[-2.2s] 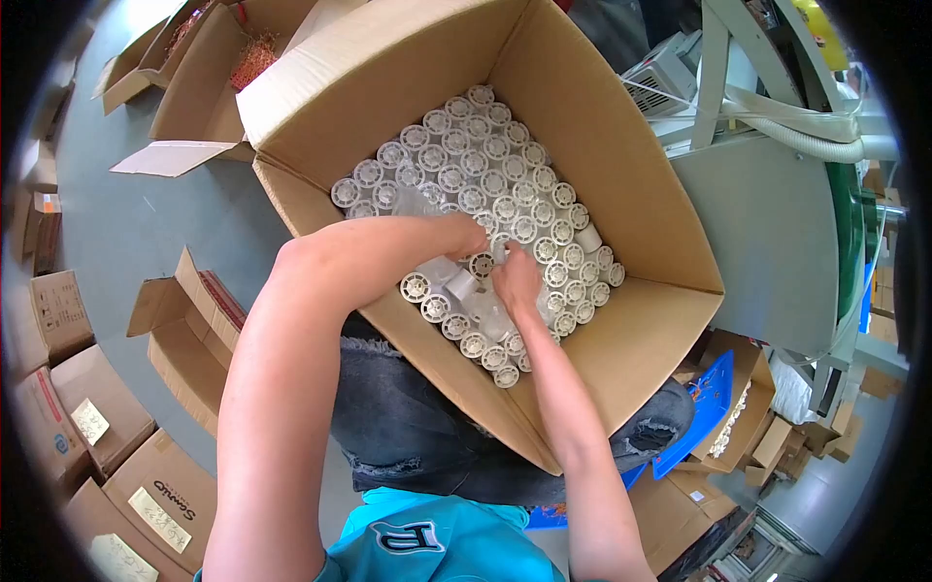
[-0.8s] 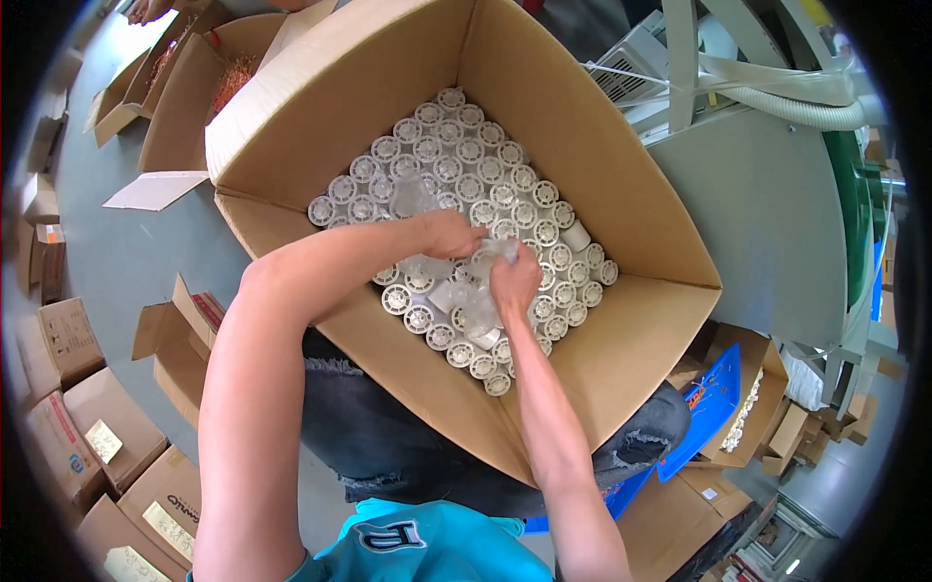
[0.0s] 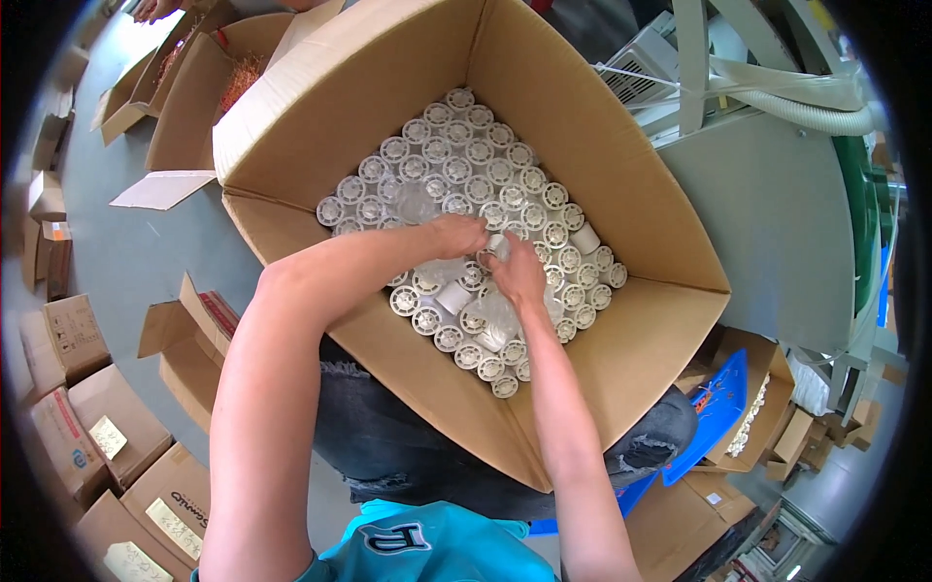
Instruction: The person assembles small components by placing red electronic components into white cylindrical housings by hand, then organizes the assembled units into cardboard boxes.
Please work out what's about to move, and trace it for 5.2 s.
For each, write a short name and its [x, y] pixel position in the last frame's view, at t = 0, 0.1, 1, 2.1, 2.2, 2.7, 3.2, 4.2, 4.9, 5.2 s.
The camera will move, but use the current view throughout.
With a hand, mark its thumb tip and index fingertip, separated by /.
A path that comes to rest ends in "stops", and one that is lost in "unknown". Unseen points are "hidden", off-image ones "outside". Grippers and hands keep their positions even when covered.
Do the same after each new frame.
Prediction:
bunch of clear plastic wrappers: [427, 237] [423, 236] [425, 238] [437, 210] [437, 209] [450, 217] [449, 217] [431, 206] stops
bunch of clear plastic wrappers: [510, 306] [505, 304] [508, 285] [512, 258] [510, 256] [499, 253] [505, 252] [511, 246] [518, 235] [516, 233]
left hand: [470, 246]/[472, 237] [473, 242]/[469, 236] [471, 246]/[470, 242] [483, 211]/[485, 203] [486, 208]/[489, 201] [503, 214]/[505, 206] [507, 200]/[500, 190] [491, 210]/[500, 201] [496, 215]/[500, 203] [502, 212]/[505, 203]
right hand: [498, 255]/[509, 245] [494, 256]/[503, 248] [502, 237]/[517, 230] [514, 220]/[526, 218] [518, 213]/[532, 210] [522, 226]/[528, 220] [533, 231]/[538, 213] [528, 213]/[530, 213] [530, 190]/[534, 182] [533, 188]/[535, 179]

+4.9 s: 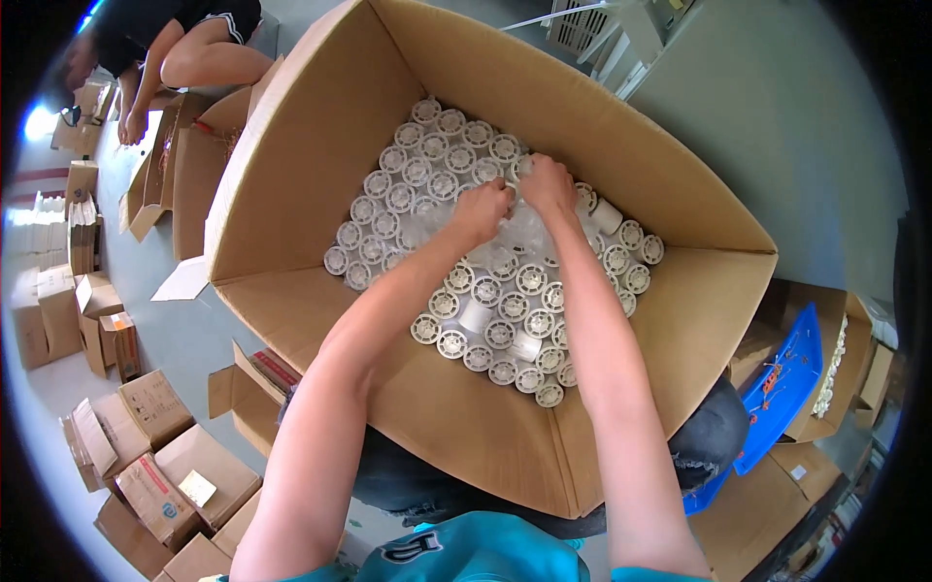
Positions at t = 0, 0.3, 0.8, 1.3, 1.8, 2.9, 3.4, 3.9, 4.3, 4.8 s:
bunch of clear plastic wrappers: [440, 228] [437, 227] [435, 218] [432, 215] [418, 215] [428, 190] [417, 181] [424, 205] stops
bunch of clear plastic wrappers: [532, 230] [528, 229] [531, 230] [526, 239] [507, 213] [498, 207] [500, 208] [520, 207] [500, 233] [489, 223]
left hand: [502, 215]/[504, 202] [506, 212]/[506, 202] [503, 211]/[509, 198] [508, 214]/[506, 205] [486, 181]/[484, 170] [481, 141]/[479, 136] [474, 145]/[474, 135] [459, 159]/[454, 144] [468, 168]/[459, 160] [460, 161]/[464, 149]
right hand: [530, 180]/[534, 169] [533, 176]/[533, 165] [545, 177]/[543, 157] [541, 186]/[546, 179] [508, 160]/[511, 150] [512, 159]/[510, 145] [515, 168]/[511, 157] [549, 166]/[555, 154] [492, 183]/[497, 169] [482, 160]/[492, 152]

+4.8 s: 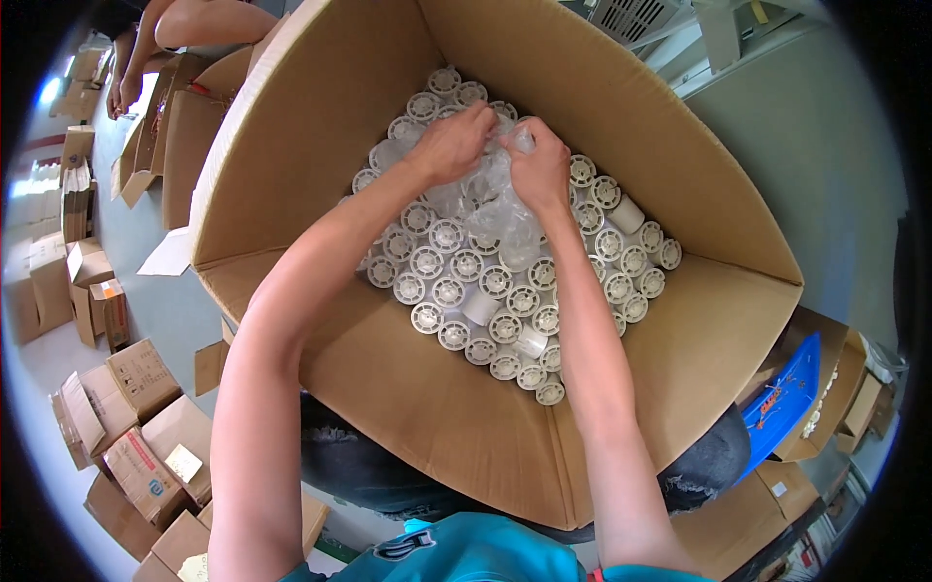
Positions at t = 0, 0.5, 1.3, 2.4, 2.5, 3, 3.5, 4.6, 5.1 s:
bunch of clear plastic wrappers: [434, 180] [441, 172] [422, 204] [413, 204] [415, 201] [406, 195] [411, 192] [405, 218] [393, 223]
bunch of clear plastic wrappers: [507, 211] [539, 241] [501, 245] [487, 272] [484, 274] [480, 276] [481, 274] stops
left hand: [480, 141]/[485, 128] [477, 132]/[483, 119] [461, 175]/[453, 159] [446, 179]/[453, 169] [450, 173]/[456, 164] [447, 168]/[451, 149] [455, 158]/[454, 142] [448, 184]/[447, 170] [430, 206]/[433, 195]
right hand: [506, 142]/[516, 134] [543, 180]/[548, 160] [494, 196]/[492, 185] [475, 222]/[472, 214] [475, 227]/[477, 219] [470, 217]/[474, 204] [475, 217]/[472, 205] [487, 209]/[485, 198] [466, 215]/[480, 197]

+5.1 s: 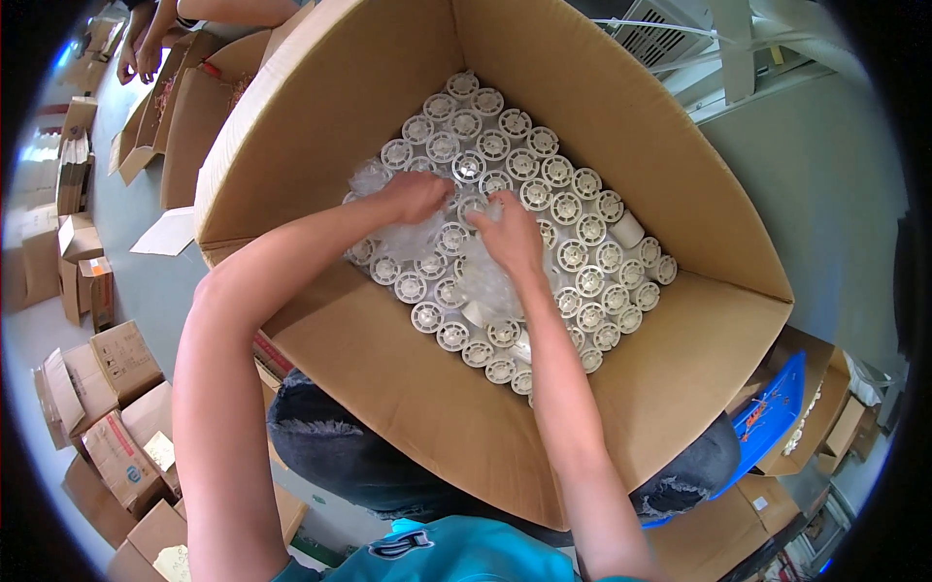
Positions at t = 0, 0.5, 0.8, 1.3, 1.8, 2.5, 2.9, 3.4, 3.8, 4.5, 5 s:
bunch of clear plastic wrappers: [399, 221] [397, 219] [399, 215] [403, 206] [379, 231] [379, 219] [389, 227] [392, 230] [394, 224] [394, 212] [370, 238]
bunch of clear plastic wrappers: [489, 274] [490, 270] [496, 297] [471, 314] [469, 303] [470, 296] [470, 295] [463, 293] [467, 288] [482, 280] [497, 300]
left hand: [437, 207]/[441, 197] [443, 207]/[449, 195] [447, 201]/[452, 190] [448, 178]/[447, 171] [416, 232]/[418, 224] [421, 228]/[425, 221] [422, 233]/[428, 225] [425, 235]/[433, 227] [433, 223]/[438, 213] [430, 205]/[433, 194] [400, 257]/[404, 244]
right hand: [474, 219]/[488, 203] [490, 206]/[497, 202] [472, 243]/[473, 226] [467, 268]/[463, 255] [464, 256]/[463, 234] [462, 241]/[462, 237] [460, 248]/[466, 242] [463, 244]/[468, 228] [460, 231]/[473, 213] [480, 223]/[478, 218] [479, 246]/[482, 225]

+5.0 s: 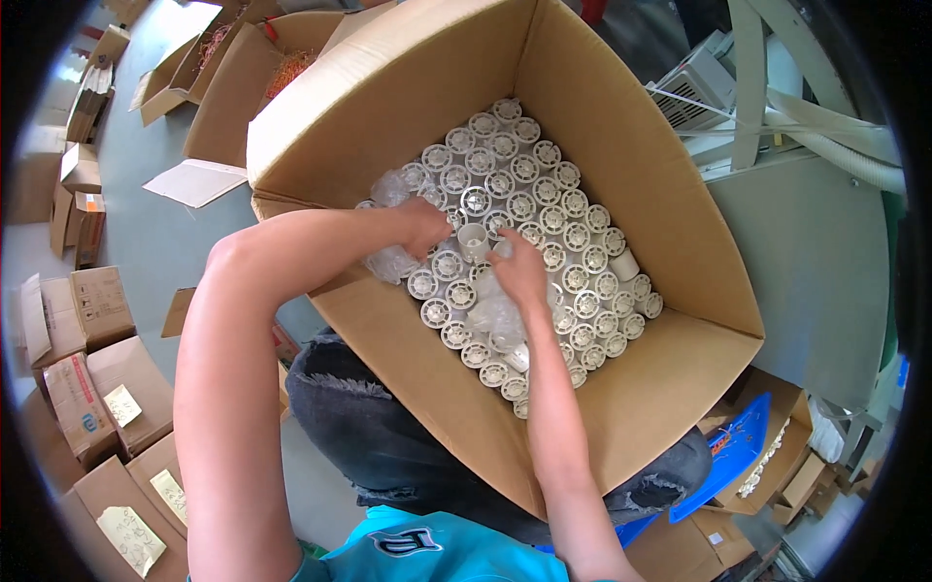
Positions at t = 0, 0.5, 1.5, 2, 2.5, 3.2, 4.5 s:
bunch of clear plastic wrappers: [392, 230] [401, 226] [398, 238] [399, 237] [397, 233] [399, 228] [369, 267]
bunch of clear plastic wrappers: [501, 308] [489, 306] [462, 315] [465, 317] [454, 314] [458, 315] [451, 327]
left hand: [416, 254]/[422, 243] [421, 255]/[425, 248] [427, 259]/[439, 249] [431, 264]/[432, 250] [420, 253]/[430, 248] [421, 257]/[427, 251] [387, 279]/[396, 271]
right hand: [494, 256]/[499, 238] [480, 270]/[476, 256] [459, 274]/[458, 265] [471, 280]/[471, 269] [460, 276]/[457, 249] [448, 269]/[446, 258] [421, 299]/[418, 287]

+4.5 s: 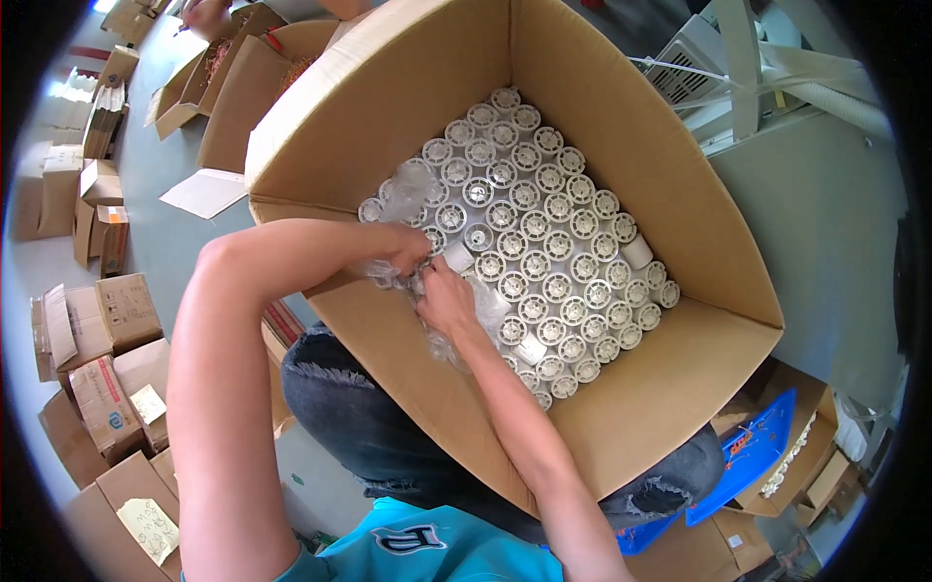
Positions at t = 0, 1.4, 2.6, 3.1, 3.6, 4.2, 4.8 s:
bunch of clear plastic wrappers: [382, 262] [368, 223] [358, 211] [363, 228] [357, 216] [356, 231] [357, 233]
bunch of clear plastic wrappers: [462, 320] [464, 322] [460, 317] [457, 282] [499, 272] [457, 259] [454, 271]
left hand: [399, 273]/[409, 266] [392, 220]/[395, 215] [372, 228]/[382, 220] [384, 229]/[386, 216] [377, 215]/[384, 209] [381, 249]/[381, 236] [379, 253]/[384, 241]
right hand: [431, 292]/[429, 280] [440, 285]/[442, 273] [428, 290]/[428, 277] [448, 243]/[454, 221] [506, 232]/[507, 212] [419, 227]/[420, 220] [423, 230]/[422, 222]

